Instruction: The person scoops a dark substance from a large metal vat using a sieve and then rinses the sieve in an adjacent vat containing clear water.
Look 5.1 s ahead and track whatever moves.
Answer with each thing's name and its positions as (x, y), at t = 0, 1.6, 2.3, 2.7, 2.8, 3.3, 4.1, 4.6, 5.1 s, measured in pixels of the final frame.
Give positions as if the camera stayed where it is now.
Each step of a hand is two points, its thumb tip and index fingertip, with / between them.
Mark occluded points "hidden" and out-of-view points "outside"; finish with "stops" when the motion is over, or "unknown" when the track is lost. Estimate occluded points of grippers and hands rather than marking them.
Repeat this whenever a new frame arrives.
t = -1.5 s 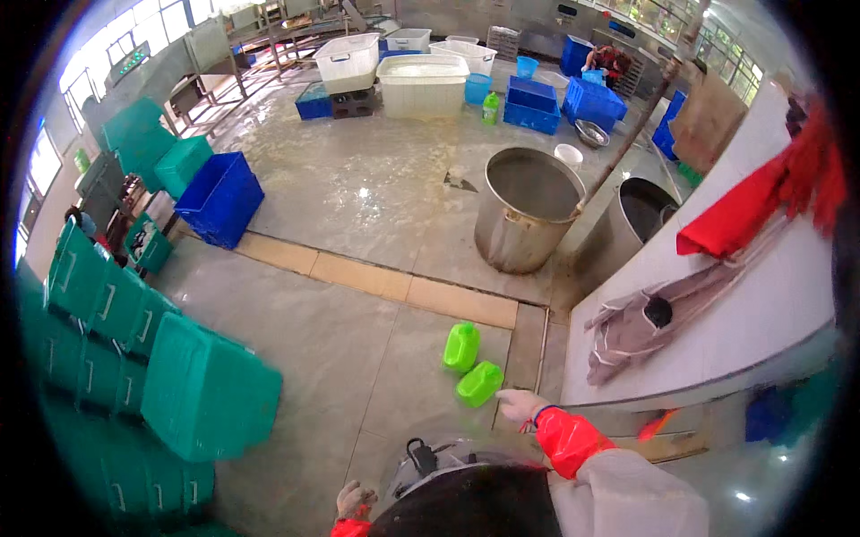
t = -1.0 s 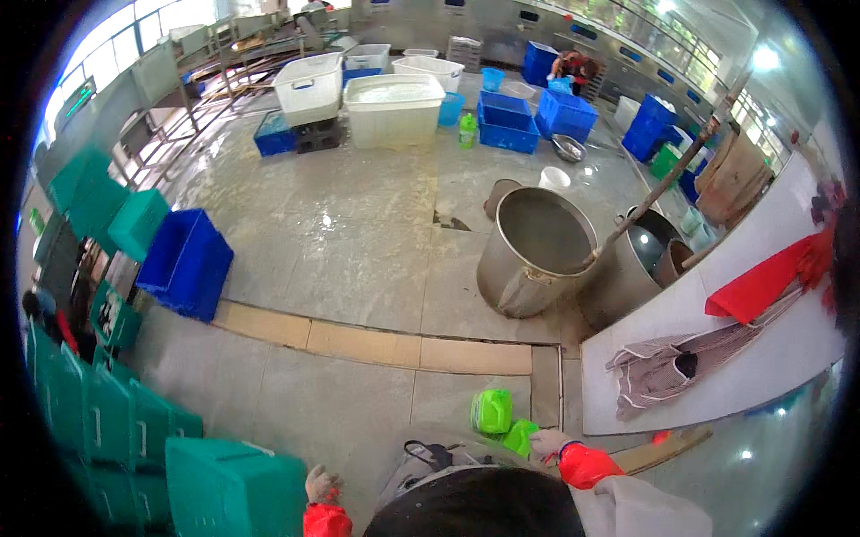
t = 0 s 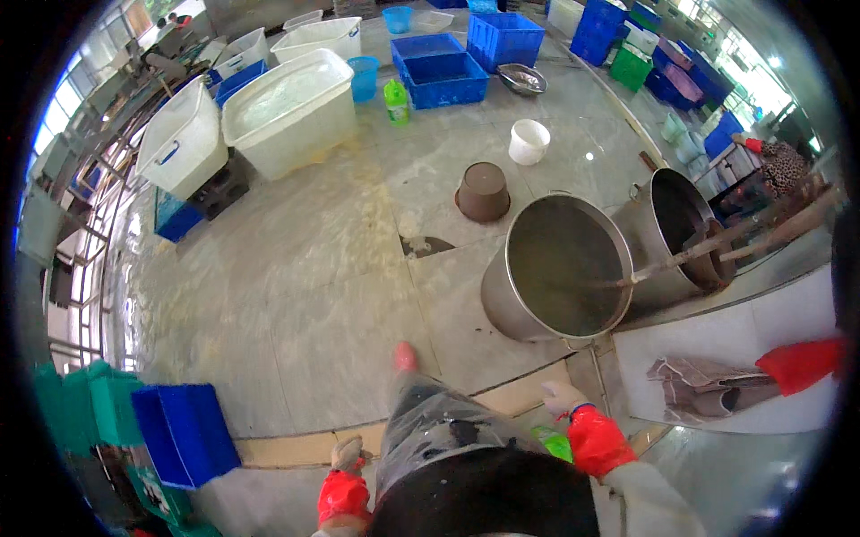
brown plastic bucket with red-grip wire handle: (482, 192) (482, 192) (482, 192) (483, 199) (486, 194) (542, 90) (535, 99) (575, 116) (639, 91)
left hand: (357, 442)/(359, 438) (427, 134)/(425, 142) (456, 178)/(443, 193) (466, 186)/(464, 202) (469, 183)/(466, 197) (506, 91)/(511, 103) (529, 97)/(537, 105) (567, 93)/(566, 98) (625, 85)/(632, 101)
right hand: (542, 401)/(539, 387) (501, 197)/(506, 209) (520, 214)/(526, 222) (501, 214)/(503, 220) (503, 209)/(506, 217) (542, 99)/(571, 108) (538, 145)/(560, 149) (578, 161)/(602, 163) (818, 199)/(830, 213)

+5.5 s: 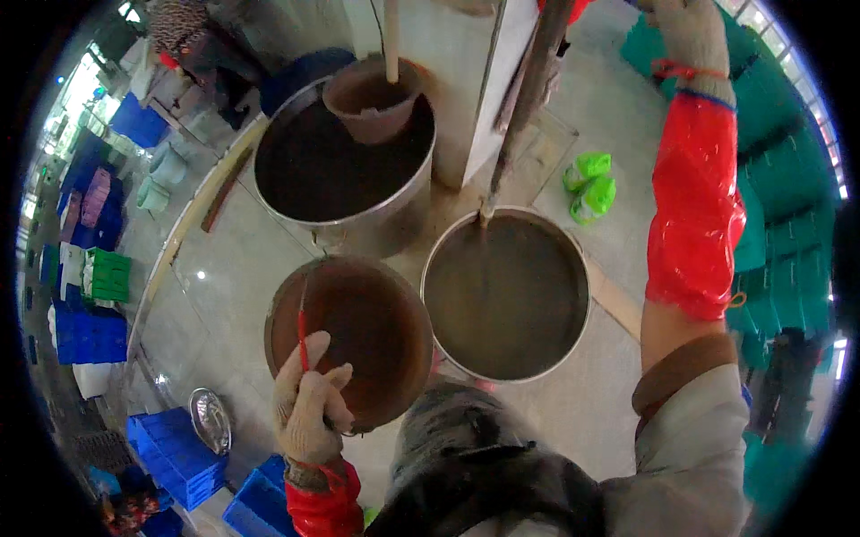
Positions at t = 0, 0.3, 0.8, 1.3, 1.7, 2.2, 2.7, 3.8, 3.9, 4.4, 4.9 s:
brown plastic bucket with red-grip wire handle: (351, 344) (355, 322) (432, 326) (633, 403) (644, 413) (579, 363) (506, 348) (497, 290) (498, 289) (517, 301) (508, 296)
left hand: (307, 373)/(315, 343) (299, 353)/(308, 327) (443, 368)/(447, 335) (563, 394)/(568, 366) (536, 371)/(538, 374) (533, 365)/(524, 360) (466, 351)/(450, 353) (472, 293)/(447, 267) (476, 301)/(447, 269) (495, 303)/(472, 281) (419, 338)/(403, 325)

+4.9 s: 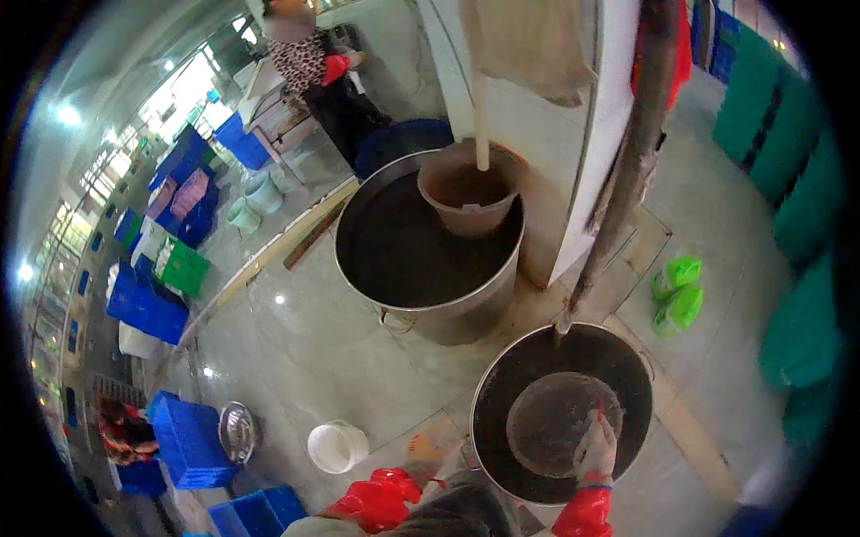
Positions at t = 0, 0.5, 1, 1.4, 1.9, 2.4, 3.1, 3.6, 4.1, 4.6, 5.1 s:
brown plastic bucket with red-grip wire handle: (562, 424) (558, 480) outside outside hidden hidden hidden hidden hidden outside (560, 483)
left hand: (461, 441)/(450, 423) (492, 447)/(493, 439) (576, 503)/(580, 514) outside unknown
right hand: (599, 419)/(592, 413) (628, 495)/(627, 470) outside unknown

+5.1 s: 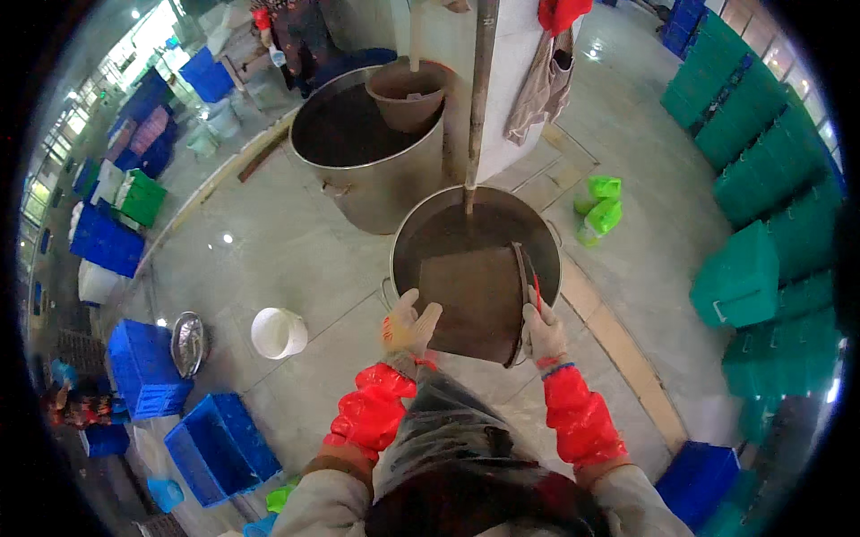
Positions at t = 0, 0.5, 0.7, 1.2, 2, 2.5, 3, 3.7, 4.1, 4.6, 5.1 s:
brown plastic bucket with red-grip wire handle: (473, 303) (472, 294) (476, 296) (489, 284) (525, 311) (579, 466) outside hidden outside hidden hidden
left hand: (442, 309)/(423, 294) (453, 297)/(430, 273) (457, 302)/(436, 285) (421, 288)/(416, 285) (452, 287)/(456, 298) (548, 422)/(541, 433) outside outside unknown
right hand: (531, 308)/(530, 295) (513, 295)/(512, 299) (512, 288)/(509, 293) (509, 278)/(508, 278) (594, 311)/(593, 295) (607, 505)/(624, 484) outside unknown

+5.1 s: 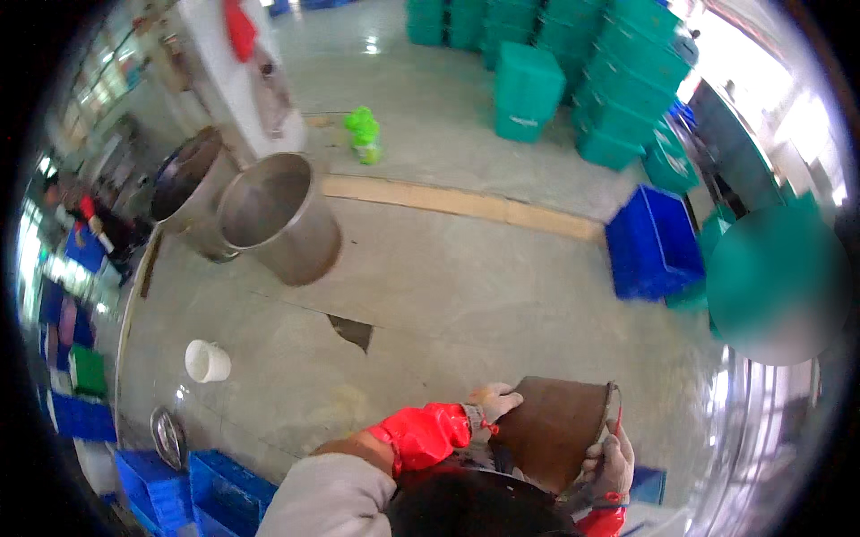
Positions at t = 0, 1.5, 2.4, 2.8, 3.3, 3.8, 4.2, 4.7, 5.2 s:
brown plastic bucket with red-grip wire handle: (558, 430) (255, 187) (267, 206) (241, 176) (266, 162) (313, 200) (402, 263) (524, 413) (554, 495)
left hand: (513, 396)/(507, 395) (231, 188)/(233, 199) (255, 209)/(250, 215) (226, 232)/(222, 241) (263, 202)/(272, 205) (313, 222)/(326, 232) (402, 268)/(408, 288) (518, 371)/(505, 392) (550, 466)/(553, 472)
right hand: (605, 436)/(605, 420) (280, 171)/(287, 178) (277, 191)/(284, 195) (247, 156)/(252, 161) (250, 114)/(259, 115) (277, 162)/(285, 154) (363, 211)/(378, 204) (562, 410)/(576, 403) outside

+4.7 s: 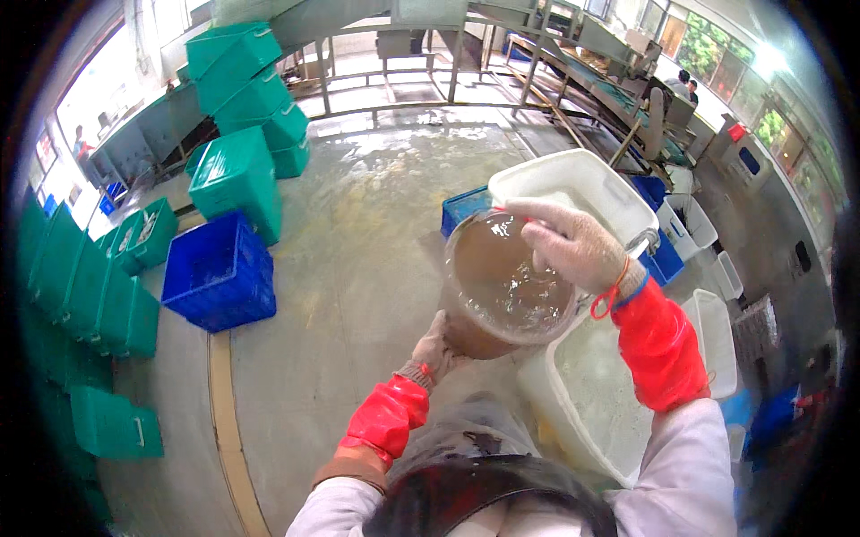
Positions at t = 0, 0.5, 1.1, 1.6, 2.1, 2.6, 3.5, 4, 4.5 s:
brown plastic bucket with red-grip wire handle: (508, 285) (565, 221) (579, 218) (465, 383) outside outside outside outside hidden
left hand: (441, 312)/(464, 319) (548, 236)/(546, 231) (553, 227)/(527, 230) (437, 423)/(433, 422) outside outside outside outside outside
right hand: (531, 233)/(511, 219) (604, 184)/(594, 180) (612, 177)/(599, 178) (496, 374)/(454, 374) outside unknown

